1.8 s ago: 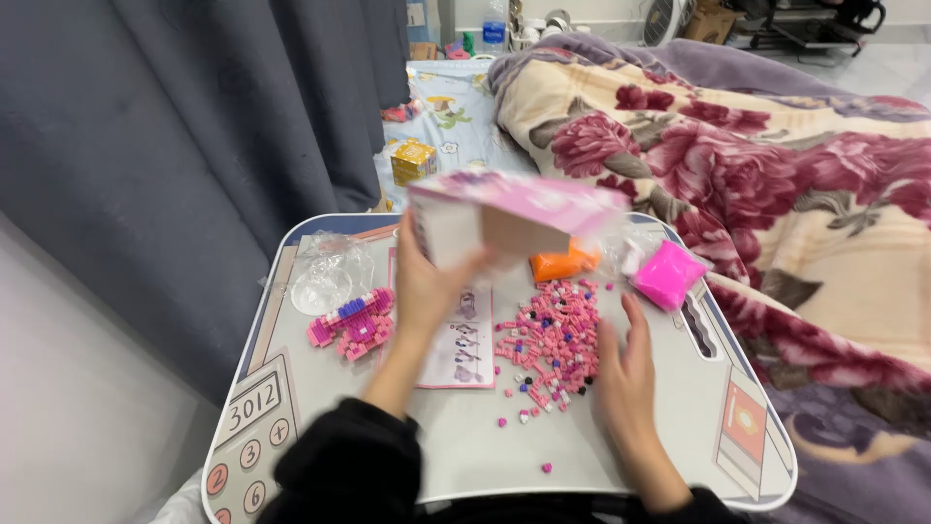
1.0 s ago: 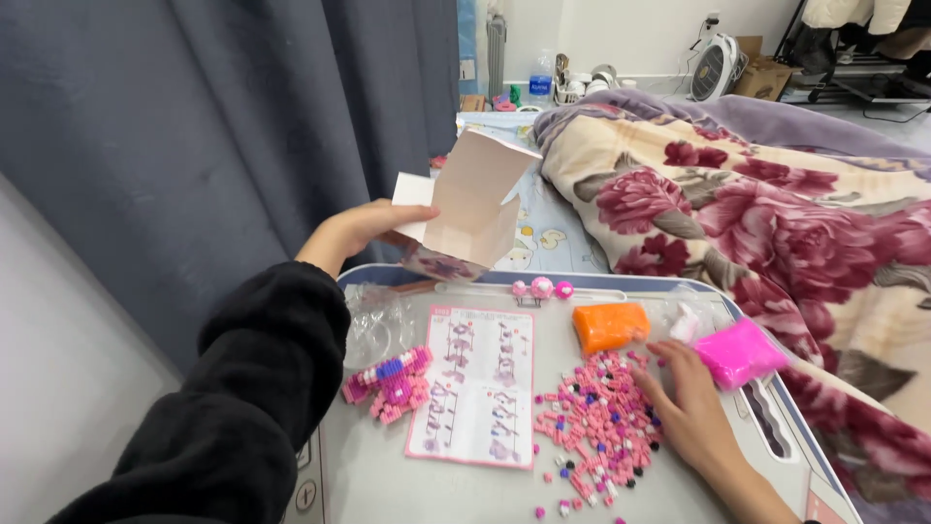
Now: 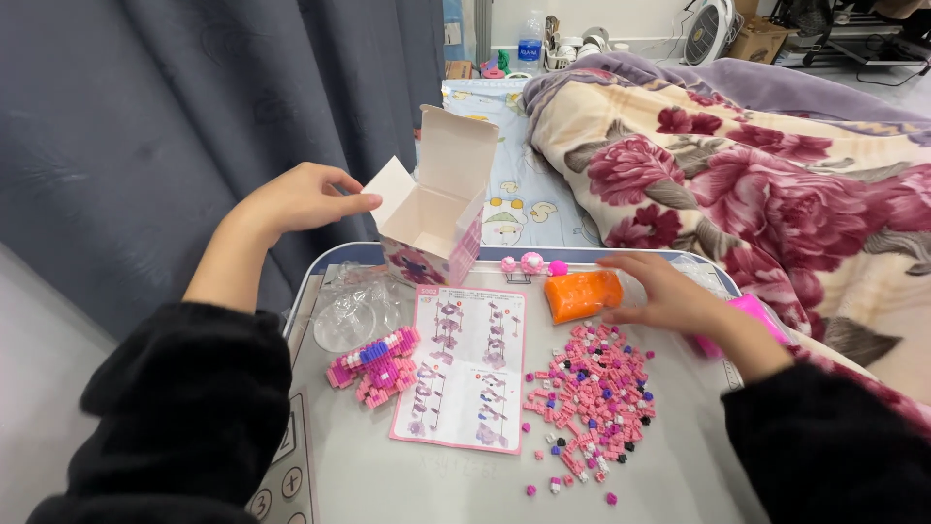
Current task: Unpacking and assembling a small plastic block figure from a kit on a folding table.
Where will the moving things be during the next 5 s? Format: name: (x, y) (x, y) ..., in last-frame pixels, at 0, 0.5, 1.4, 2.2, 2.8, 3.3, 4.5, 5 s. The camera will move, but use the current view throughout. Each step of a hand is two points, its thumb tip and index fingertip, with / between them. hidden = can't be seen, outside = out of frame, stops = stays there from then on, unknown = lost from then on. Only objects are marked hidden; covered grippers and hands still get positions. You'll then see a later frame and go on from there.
orange clay packet: (583, 294) (635, 290) (706, 268) (699, 267) stops
left hand: (379, 198)/(358, 194) (400, 174)/(390, 176) (556, 279)/(573, 259) (556, 255)/(557, 249) (922, 512)/(892, 463) unknown
right hand: (603, 321)/(600, 263) (667, 294)/(642, 257) (719, 282)/(730, 261) (713, 284)/(725, 255) (714, 195)/(728, 193) (646, 159)/(651, 167) (532, 318)/(530, 292) (512, 317)/(516, 280)

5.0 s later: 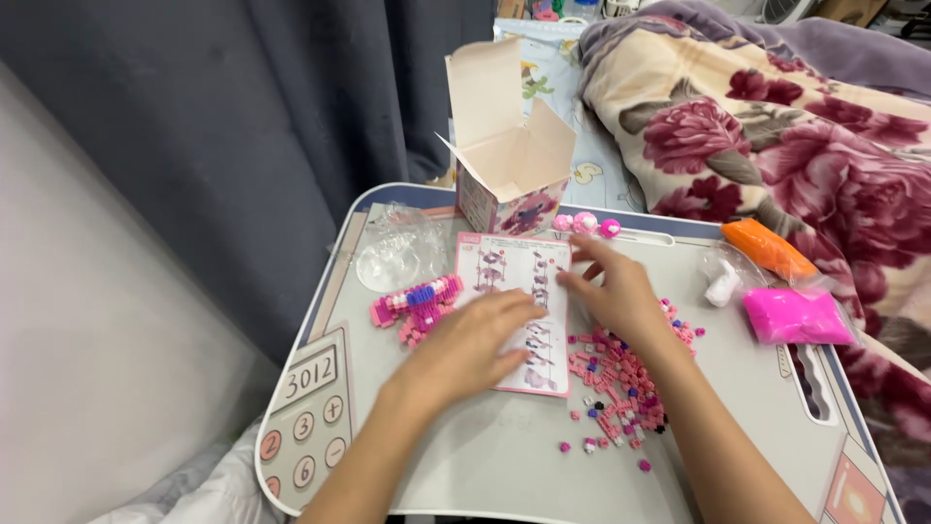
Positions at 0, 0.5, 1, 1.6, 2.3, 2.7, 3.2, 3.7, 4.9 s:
partly built pink block figure: (417, 309) (438, 306) (501, 299) (609, 300) (603, 301) (596, 268) (511, 257) (508, 278) (513, 285)
left hand: (522, 354)/(541, 315) (460, 339)/(437, 260) (520, 337)/(514, 240) (593, 346)/(599, 233) (594, 290)/(594, 266) (568, 262)/(559, 208) (516, 281)/(492, 219) (509, 311)/(493, 244) (505, 319)/(494, 267)
right hand: (565, 276)/(572, 239) (583, 353)/(575, 328) (588, 341)/(606, 239) (625, 333)/(622, 270) (623, 337)/(626, 272) (622, 306)/(628, 242) (582, 317)/(573, 285) (543, 359)/(540, 302) (586, 365)/(582, 349)

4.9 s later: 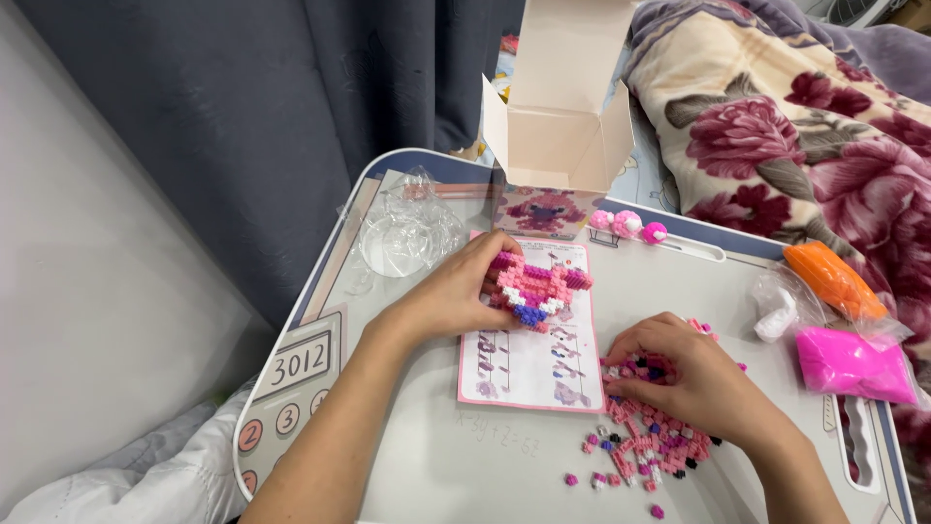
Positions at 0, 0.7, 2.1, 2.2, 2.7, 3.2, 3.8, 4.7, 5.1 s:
partly built pink block figure: (535, 288) (535, 294) (527, 314) (528, 317) (510, 312) stops
pile of loose pink blocks: (655, 415) (680, 391) (664, 376) (662, 376) (652, 401) stops
small blue block: hidden hidden hidden hidden hidden hidden (758, 314) (670, 295) (676, 303)
left hand: (525, 330)/(518, 267) (520, 331)/(519, 270) (498, 364)/(527, 263) (490, 369)/(523, 256) (636, 348)/(657, 351) (643, 341)/(649, 353) (649, 351)/(653, 360) (658, 302)/(656, 287) (666, 307)/(662, 288)
right hand: (608, 392)/(606, 373) (543, 466)/(584, 374) (638, 409)/(631, 396) (630, 405)/(628, 392) (717, 370)/(725, 355) (748, 331)/(744, 313) (764, 323)/(760, 302) (676, 297)/(669, 283) (683, 303)/(673, 287)

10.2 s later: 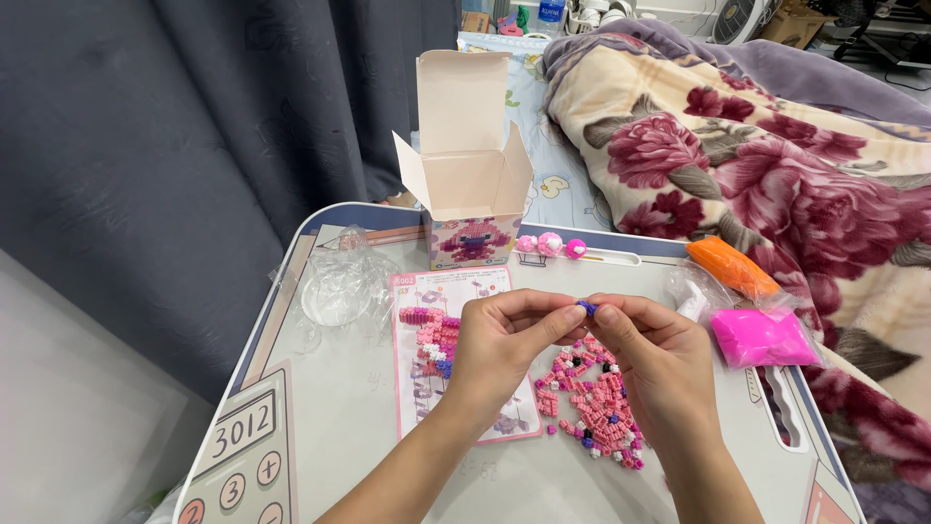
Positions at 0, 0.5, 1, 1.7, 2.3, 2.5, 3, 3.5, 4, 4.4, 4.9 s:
small blue block: (591, 310) (587, 310) (601, 313) (600, 326) (594, 341) (594, 343) (590, 336) (586, 332) (585, 333) stops
small blue block: (583, 306) (581, 307) (593, 311) (589, 327) (587, 341) (586, 343) (582, 336) (579, 334) (578, 335) stops
small blue block: hidden hidden hidden hidden hidden (615, 338) (610, 325) (599, 329) (594, 330) (594, 335) (593, 338)
left hand: (580, 313)/(580, 304) (579, 317)/(578, 307) (588, 322)/(584, 306) (592, 330)/(604, 314) (598, 352)/(599, 329) (597, 354)/(599, 330) (589, 349)/(589, 327) (578, 337)/(583, 328) (586, 341)/(583, 328) (586, 344)/(584, 332) (583, 344)/(583, 336)
right hand: (602, 311)/(591, 302) (596, 315)/(590, 303) (602, 326)/(601, 298) (611, 342)/(607, 324) (630, 366)/(629, 351) (624, 346)/(618, 323) (616, 336)/(607, 315) (610, 330)/(591, 316) (604, 331)/(588, 328) stops

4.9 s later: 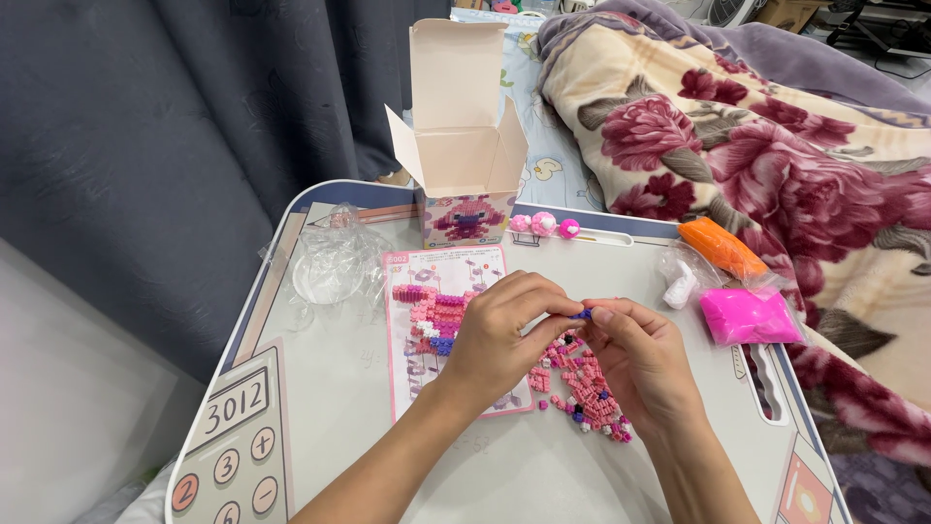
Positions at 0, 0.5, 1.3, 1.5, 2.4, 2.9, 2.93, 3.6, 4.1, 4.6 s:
small blue block: (580, 314) (581, 315) (587, 326) (586, 325) (533, 265) (520, 256) (521, 257) (534, 269) (543, 282) (566, 304)
small blue block: (575, 316) (575, 316) (583, 326) (580, 325) (524, 266) (512, 257) (512, 259) (525, 269) (535, 282) (557, 304)
small blue block: (588, 313) (588, 313) (593, 326) (594, 326) (543, 264) (531, 255) (531, 256) (544, 269) (554, 280) (576, 302)
small blue block: hidden hidden hidden hidden (655, 383) (655, 383) (655, 383) (659, 388) (640, 326) (587, 296)
left hand: (578, 317)/(579, 309) (578, 315)/(581, 308) (590, 327)/(594, 314) (595, 333)/(600, 313) (550, 283)/(542, 265) (533, 268)/(527, 253) (534, 268)/(528, 253) (547, 283)/(543, 265) (555, 294)/(554, 277) (568, 311)/(574, 288)
right hand: (597, 313)/(587, 309) (595, 310)/(583, 307) (598, 331)/(611, 291) (598, 331)/(604, 291) (670, 378)/(663, 386) (670, 385)/(664, 383) (673, 382)/(665, 380) (670, 392)/(662, 390) (641, 341)/(640, 319) (599, 303)/(587, 295)

